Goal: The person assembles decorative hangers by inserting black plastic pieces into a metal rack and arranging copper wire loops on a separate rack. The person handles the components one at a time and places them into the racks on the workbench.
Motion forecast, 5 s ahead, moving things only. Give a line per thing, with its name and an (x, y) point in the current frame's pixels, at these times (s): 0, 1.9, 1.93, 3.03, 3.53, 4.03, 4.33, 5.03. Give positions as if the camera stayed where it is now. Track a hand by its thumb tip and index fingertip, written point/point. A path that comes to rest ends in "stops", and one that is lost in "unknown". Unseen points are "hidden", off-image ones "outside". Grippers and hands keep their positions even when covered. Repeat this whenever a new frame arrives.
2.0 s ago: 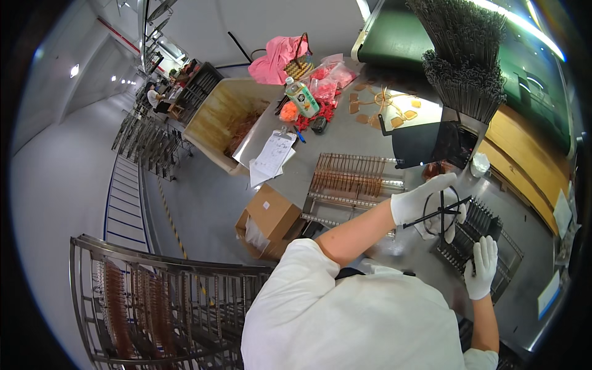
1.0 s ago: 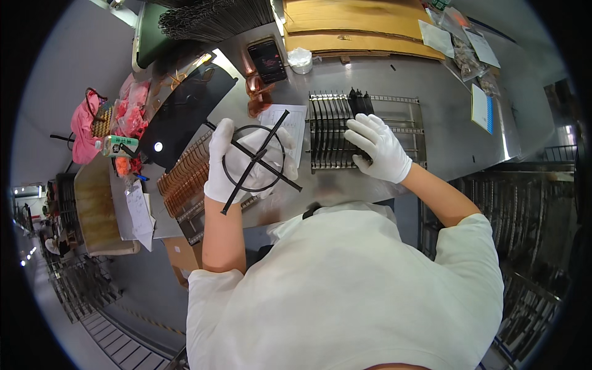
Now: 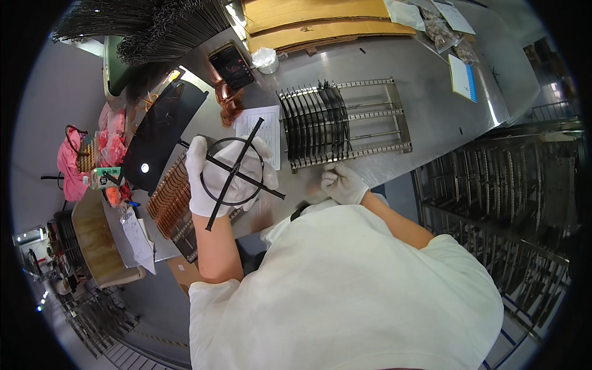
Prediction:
black ring-and-cross plastic sprue: (233, 171) (525, 20) (525, 20) hidden hidden hidden hidden hidden
black curved visor lens: (162, 134) (355, 106) (355, 106) hidden hidden hidden hidden hidden
copper-colored looped lens sprue: (143, 104) (143, 104) (143, 104) (143, 104) (156, 103) (162, 114) (157, 115) (172, 197)
left hand: (186, 138)/(266, 156) (375, 41)/(363, 17) (363, 51)/(355, 30) (279, 106)/(264, 79) (161, 116)/(156, 116) (165, 124)/(160, 122) (153, 128)/(147, 131) (177, 209)/(172, 205)
right hand: (334, 162)/(332, 165) (347, 107)/(341, 118) (347, 107)/(341, 119) (326, 112)/(319, 78) (332, 108)/(328, 76) (340, 107)/(336, 80) (357, 108)/(353, 83) (387, 127)/(385, 125)

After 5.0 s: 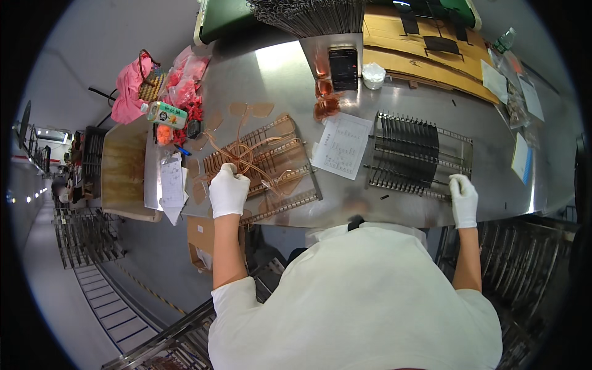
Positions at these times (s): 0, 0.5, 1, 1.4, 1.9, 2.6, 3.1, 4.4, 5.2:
copper-colored looped lens sprue: (242, 162) (255, 156) (410, 187) stops
black ring-and-cross plastic sprue: (433, 27) (433, 27) (433, 27) (439, 42) (431, 104) (339, 93) (344, 102) (391, 133) (371, 157)
black curved visor lens: (460, 28) (460, 28) (460, 28) (467, 49) (485, 156) (454, 142) (446, 138) hidden hidden
black curved visor lens: outside outside outside (434, 18) (456, 53) (368, 36) (369, 43) (448, 140) hidden
black curved visor lens: (408, 20) (408, 20) (408, 20) (410, 37) (349, 53) (227, 20) (239, 27) (373, 26) (459, 148)
black curved visor lens: (441, 44) (441, 44) (441, 44) (437, 71) (391, 183) (279, 196) (287, 199) (310, 124) (336, 69)
left hand: (237, 175)/(233, 170) (240, 163)/(235, 160) (349, 168)/(350, 160) (341, 170)/(342, 160) (440, 114)/(416, 63) (298, 58)/(333, 27) (318, 77)/(351, 47) (386, 136)/(405, 88) (314, 96)/(393, 155)
right hand: (453, 179)/(452, 177) (443, 176)/(445, 185) (444, 67)/(438, 54) (442, 78)/(441, 62) (474, 176)/(470, 150) (453, 150)/(446, 133) (433, 150)/(429, 150) (432, 147)/(435, 146) (456, 145)/(443, 142)

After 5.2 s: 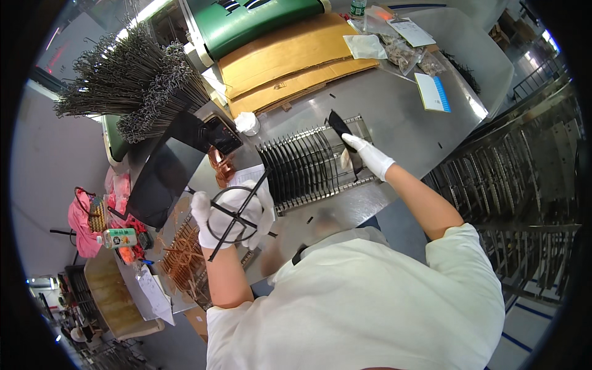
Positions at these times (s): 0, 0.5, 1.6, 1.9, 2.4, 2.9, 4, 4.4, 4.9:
black ring-and-cross plastic sprue: (236, 216) (260, 203) (263, 218) (263, 216) (263, 200) hidden hidden hidden hidden
black curved visor lens: (166, 176) (197, 156) (339, 148) (344, 147) hidden hidden hidden hidden hidden
left hand: (175, 196)/(256, 200) (224, 165)/(292, 193) (247, 181)/(289, 214) (247, 180)/(290, 211) (232, 172)/(293, 188) (204, 195)/(244, 182) outside outside outside
right hand: (343, 136)/(335, 140) (323, 151)/(332, 117) (336, 145)/(339, 144) (343, 140)/(342, 138) (311, 168)/(305, 131) (428, 104)/(416, 99) (410, 107)/(390, 110) (405, 108)/(385, 111) (403, 107)/(382, 111)

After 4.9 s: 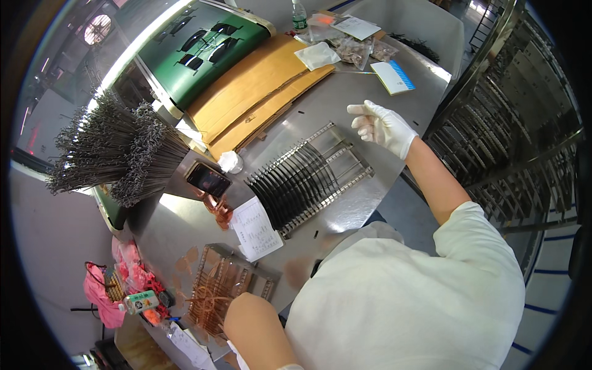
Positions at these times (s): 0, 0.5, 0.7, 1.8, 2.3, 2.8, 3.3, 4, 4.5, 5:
copper-colored looped lens sprue: (207, 303) (207, 303) (207, 303) (207, 303) (158, 297) (120, 213) (123, 185) (121, 226) (158, 302) (177, 287)
copper-colored looped lens sprue: hidden hidden (117, 182) (117, 182) (117, 182) (117, 182) (117, 182) (120, 221) (159, 300) (177, 287)
left hand: outside outside outside/(238, 363) outside (226, 348)/(232, 345) (230, 331)/(236, 333) (236, 335)/(240, 336) (229, 330)/(234, 332) (168, 318)/(155, 306) (170, 281)/(145, 260)
right hand: (367, 100)/(349, 111) (354, 114)/(339, 124) (307, 133)/(299, 139) (230, 302)/(220, 298) (180, 293)/(169, 289) (127, 212)/(129, 210) (124, 179)/(124, 175) (135, 225)/(133, 219) (188, 289)/(173, 283) (211, 282)/(197, 275)

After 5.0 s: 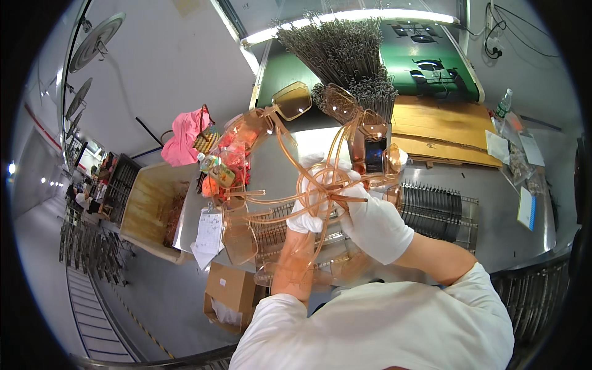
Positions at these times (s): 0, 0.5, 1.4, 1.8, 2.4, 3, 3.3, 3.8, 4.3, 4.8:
copper-colored looped lens sprue: (324, 190) (318, 183) (263, 155) (282, 180) (241, 199) (199, 209) (99, 214) hidden hidden hidden
copper-colored looped lens sprue: (327, 190) (321, 183) (266, 154) (284, 180) (243, 199) (202, 208) (100, 212) hidden hidden hidden
stack of amber lenses: hidden hidden (313, 266) (363, 174) (363, 213) (320, 222) (344, 207) (328, 235) (325, 251) (321, 245)
left hand: (319, 181)/(310, 150) (315, 193)/(308, 143) (284, 165)/(267, 135) (282, 190)/(294, 165) (233, 212)/(247, 159) (171, 203)/(192, 192) (105, 218)/(108, 214) (345, 256)/(343, 232) (340, 261)/(346, 251) (330, 251)/(340, 242)
right hand: (345, 212)/(346, 198) (337, 206)/(337, 192) (331, 238)/(310, 233) (384, 118)/(336, 149) (361, 193)/(330, 185) (334, 202)/(324, 199) (342, 222)/(341, 209) (323, 253)/(336, 208) (348, 280)/(322, 247) (332, 274)/(315, 249)

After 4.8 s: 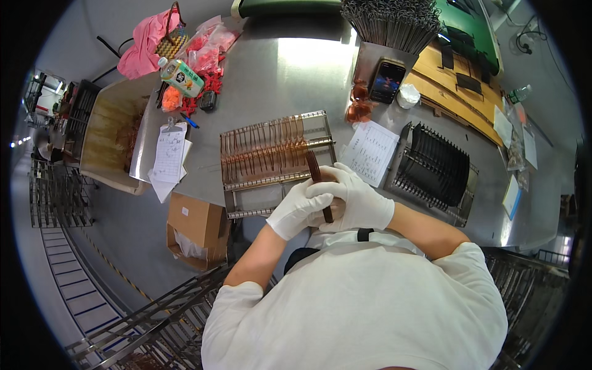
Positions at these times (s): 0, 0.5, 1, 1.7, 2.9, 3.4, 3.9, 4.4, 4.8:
stack of amber lenses: (318, 185) (318, 131) (313, 135) (328, 138) (319, 149) stops
left hand: (330, 195)/(337, 180) (271, 165)/(274, 153) (246, 169)/(248, 157) (201, 176)/(203, 165) (198, 160)/(202, 166) (219, 155)/(222, 164) (220, 164)/(221, 163) (202, 155)/(204, 146) (329, 151)/(336, 139)
right hand: (325, 221)/(309, 189) (313, 155)/(309, 131) (316, 167)/(304, 140) (333, 164)/(326, 121) (297, 145)/(284, 117) (297, 143)/(286, 115) (298, 146)/(287, 118) (413, 94)/(410, 79) (466, 126)/(469, 108)

